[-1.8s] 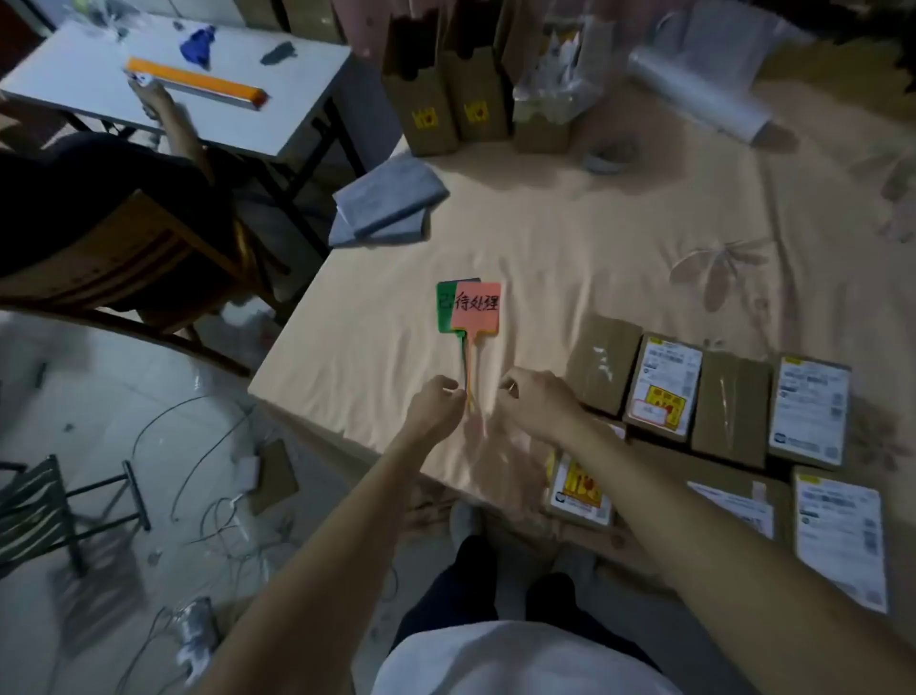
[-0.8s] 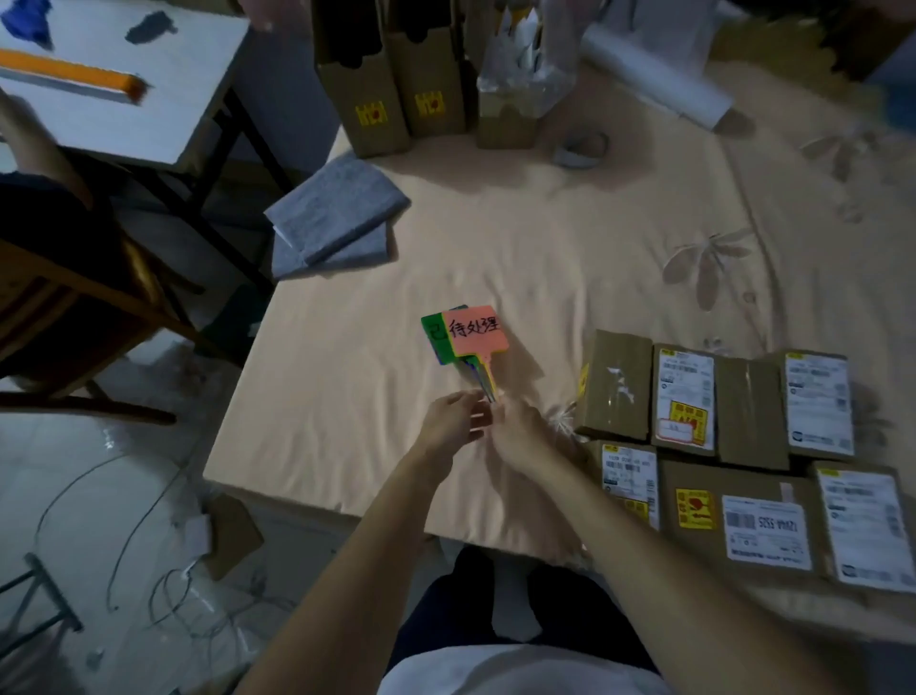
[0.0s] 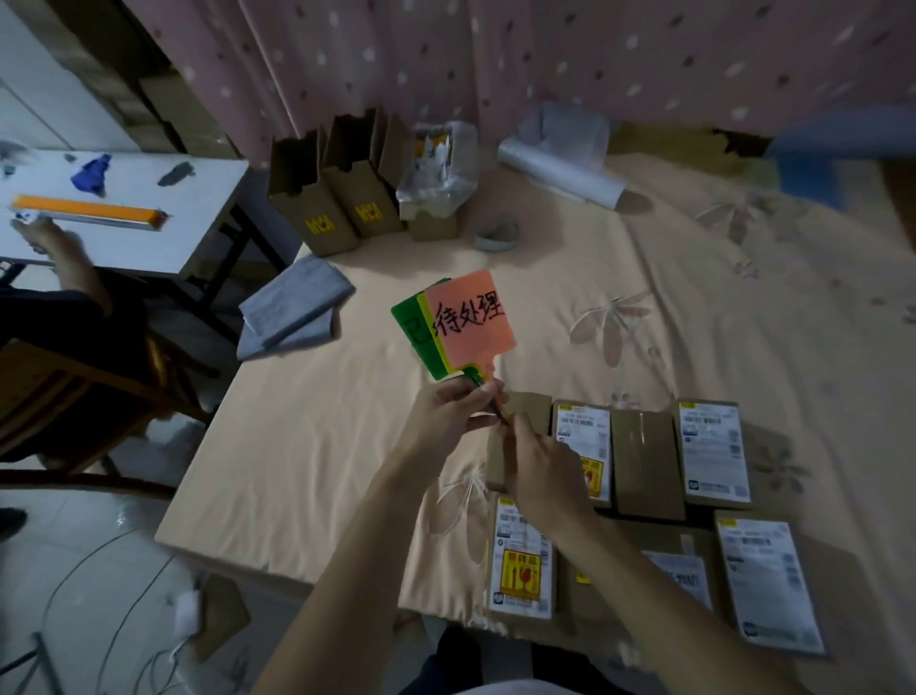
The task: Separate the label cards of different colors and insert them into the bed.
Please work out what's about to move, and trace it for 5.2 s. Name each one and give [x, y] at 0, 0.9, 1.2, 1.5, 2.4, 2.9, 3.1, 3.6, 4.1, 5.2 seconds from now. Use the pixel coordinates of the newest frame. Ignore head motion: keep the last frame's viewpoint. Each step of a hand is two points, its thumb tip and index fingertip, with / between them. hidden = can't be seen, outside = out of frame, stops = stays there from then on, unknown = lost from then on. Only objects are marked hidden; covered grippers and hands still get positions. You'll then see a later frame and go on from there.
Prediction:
pink label card: [469, 318] [444, 326] [453, 304] [482, 292] [491, 294] stops
yellow label card: [435, 332] [416, 336] [410, 337] [393, 330] [413, 304] [493, 297] [514, 306] [530, 312] [609, 278] [613, 298]
green label card: [418, 332] [405, 333] [374, 339] [353, 334] [370, 308] [454, 297] [478, 306] [503, 315] [508, 336] [525, 312]
purple label card: hidden [391, 342] [363, 350] [343, 340] [361, 316] [438, 306] [462, 314] [478, 321] [473, 346] [489, 316]
left hand: [490, 387]/[501, 390] [472, 382]/[479, 387] [439, 380]/[445, 387] [414, 375]/[420, 384] [430, 351]/[439, 359] [508, 357]/[520, 360] [531, 368]/[541, 373] [545, 372]/[557, 376] [539, 394]/[549, 401] [569, 371]/[578, 366]
right hand: [494, 439]/[505, 428] [481, 384]/[485, 389] [473, 362]/[474, 369] [486, 336]/[482, 344] [456, 357]/[455, 375] [510, 386]/[511, 387] [534, 393]/[533, 399] [572, 378]/[573, 392] [613, 339]/[606, 344] [588, 398]/[594, 428]

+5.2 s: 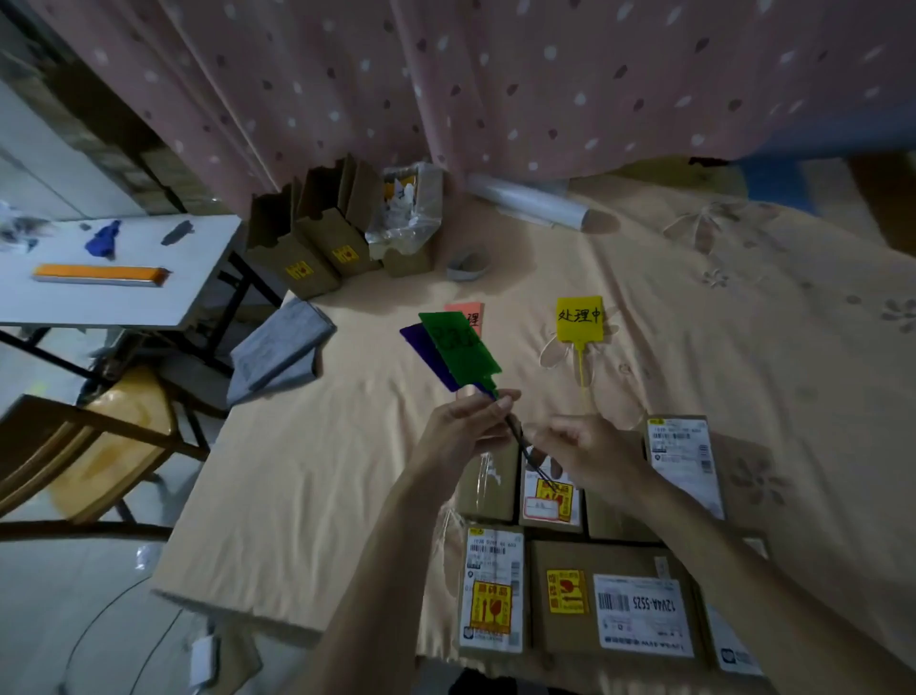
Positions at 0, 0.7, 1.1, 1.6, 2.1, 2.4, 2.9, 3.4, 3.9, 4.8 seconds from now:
green label card: [459, 348] [548, 414] [668, 409] [861, 346] [826, 323] [787, 311] [720, 313] [716, 319] stops
purple label card: [428, 354] [510, 424] [621, 393] [785, 348] [748, 366] [703, 374] [676, 382] [668, 338] [802, 300] [883, 331]
left hand: [509, 402]/[520, 396] [604, 520]/[611, 525] [778, 591]/[804, 604] outside [892, 451]/[911, 454] [814, 447]/[831, 457] [753, 453]/[771, 456] [752, 397]/[767, 400] [895, 393]/[861, 373] [818, 446]/[805, 425]
right hand: [527, 428]/[540, 457] [633, 586]/[629, 610] [832, 676]/[826, 684] outside outside [868, 390]/[862, 390] [766, 368]/[748, 379] [781, 398]/[783, 429] outside outside

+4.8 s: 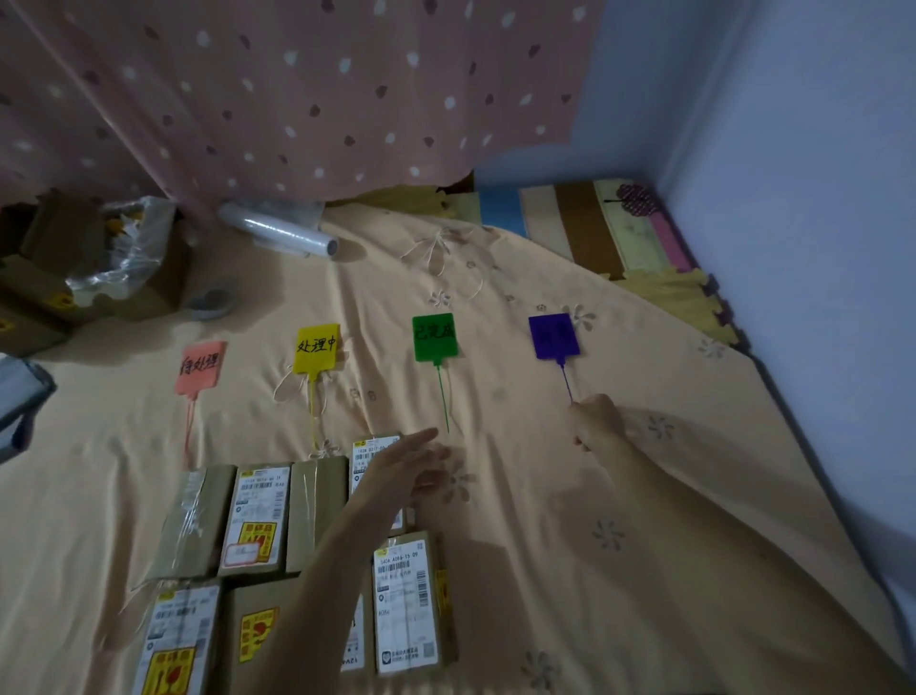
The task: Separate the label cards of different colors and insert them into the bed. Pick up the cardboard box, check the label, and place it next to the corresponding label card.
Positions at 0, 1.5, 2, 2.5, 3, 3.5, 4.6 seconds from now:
small cardboard box with fragile sticker on its shipping label: [178, 643] [178, 643] [178, 643] [170, 657] [116, 600] outside outside
left hand: [435, 454]/[439, 435] outside outside outside [47, 682]/[59, 694] outside outside
right hand: [579, 412]/[578, 419] outside/[277, 675] outside outside [92, 656]/[128, 632] outside outside

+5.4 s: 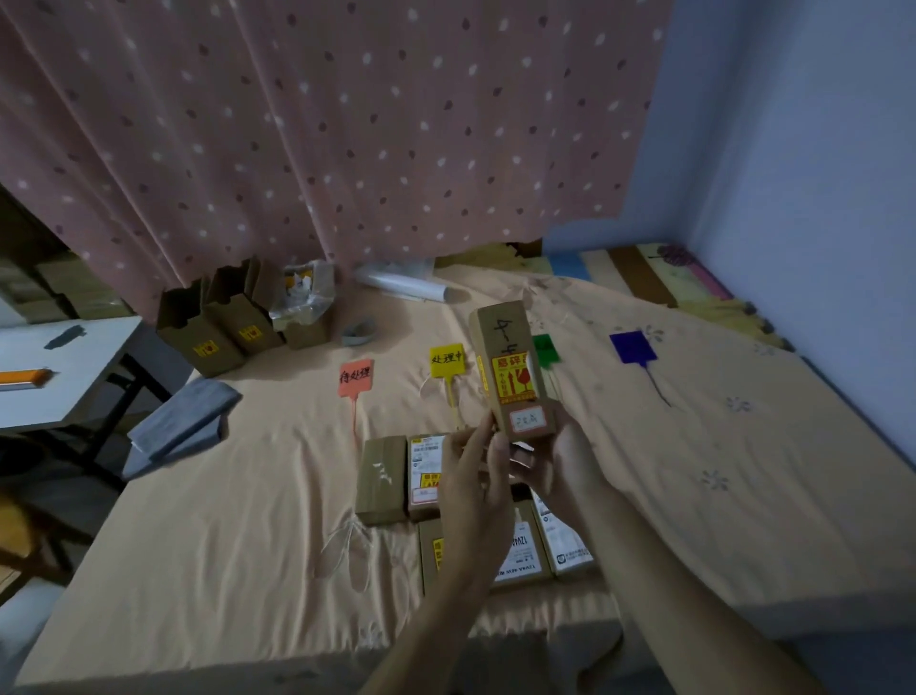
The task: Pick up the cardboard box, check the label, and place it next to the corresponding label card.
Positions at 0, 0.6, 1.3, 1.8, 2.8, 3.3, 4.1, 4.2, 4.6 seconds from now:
small cardboard box with fragile sticker on its shipping label: [512, 370] [553, 339] [585, 320] [584, 334] stops
left hand: [500, 435]/[508, 405] [528, 352]/[546, 363] [581, 327]/[588, 336] [580, 351]/[573, 353] [434, 554]/[427, 549] [425, 602]/[437, 615] [448, 574]/[443, 587] [449, 580]/[442, 591] [433, 586]/[440, 588]
right hand: [534, 400]/[498, 411] [577, 363]/[557, 362] [605, 321]/[600, 331] [600, 337]/[601, 347] [488, 535]/[497, 526] [497, 593]/[503, 559] [518, 606]/[534, 560] [527, 604]/[544, 560] [535, 580]/[541, 556]

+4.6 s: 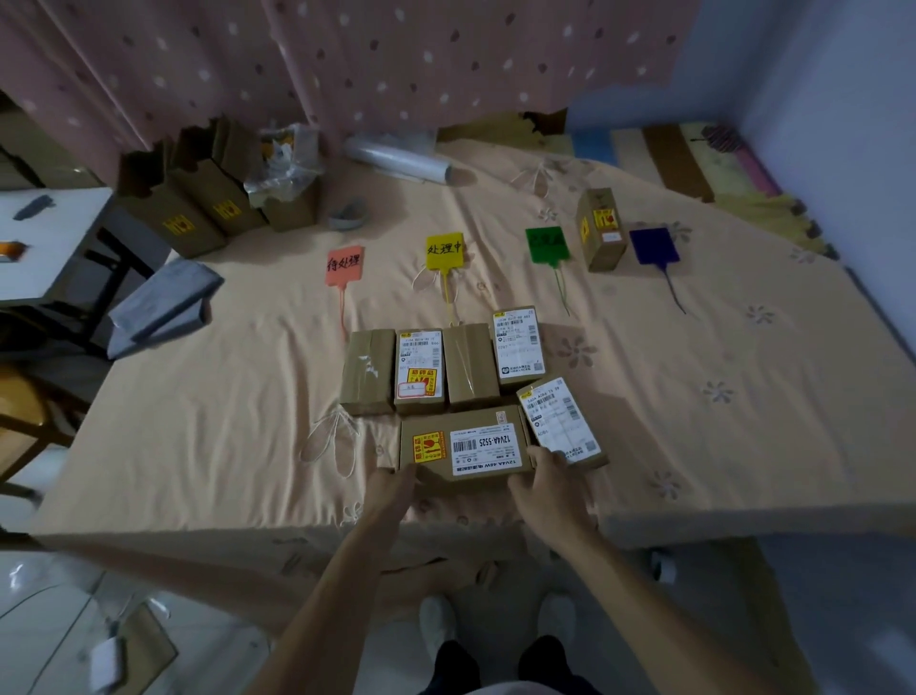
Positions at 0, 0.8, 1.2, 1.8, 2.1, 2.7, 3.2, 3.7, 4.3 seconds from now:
large flat cardboard box: [464, 447] [461, 284] [478, 258] [484, 269] [481, 197] [511, 240] [518, 247] [626, 250] [761, 179]
left hand: [412, 473]/[419, 475] [375, 309]/[385, 298] [392, 296]/[394, 272] [409, 285]/[414, 259] [497, 285]/[523, 268] [421, 296]/[422, 232] [409, 297]/[418, 225] [582, 326]/[560, 294] [772, 223]/[741, 214]
right hand: [515, 474]/[523, 452] [558, 266]/[526, 293] [565, 296]/[548, 279] [567, 292]/[577, 250] [512, 310]/[544, 269] [566, 263]/[651, 199] [561, 271]/[597, 236] [618, 269]/[641, 253] [774, 197]/[769, 193]

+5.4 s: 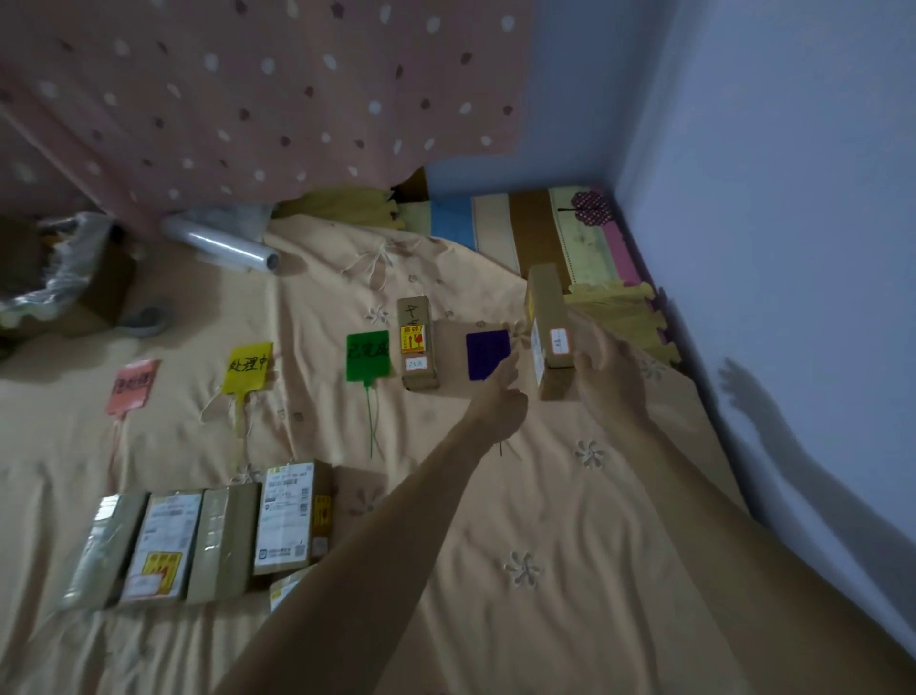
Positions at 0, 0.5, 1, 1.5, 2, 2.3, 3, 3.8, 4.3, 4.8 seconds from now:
small cardboard box with white shipping label: [289, 588] [289, 588] [296, 646] [295, 647] [87, 605] [101, 595] outside outside [167, 399] [279, 334]
left hand: [529, 404]/[533, 361] [344, 521]/[354, 508] outside outside outside outside outside outside [101, 477]/[122, 467] [268, 374]/[264, 366]
right hand: [580, 346]/[588, 319] [381, 512]/[383, 506] outside/[332, 681] outside outside outside outside outside [176, 462]/[177, 454] [264, 351]/[276, 357]

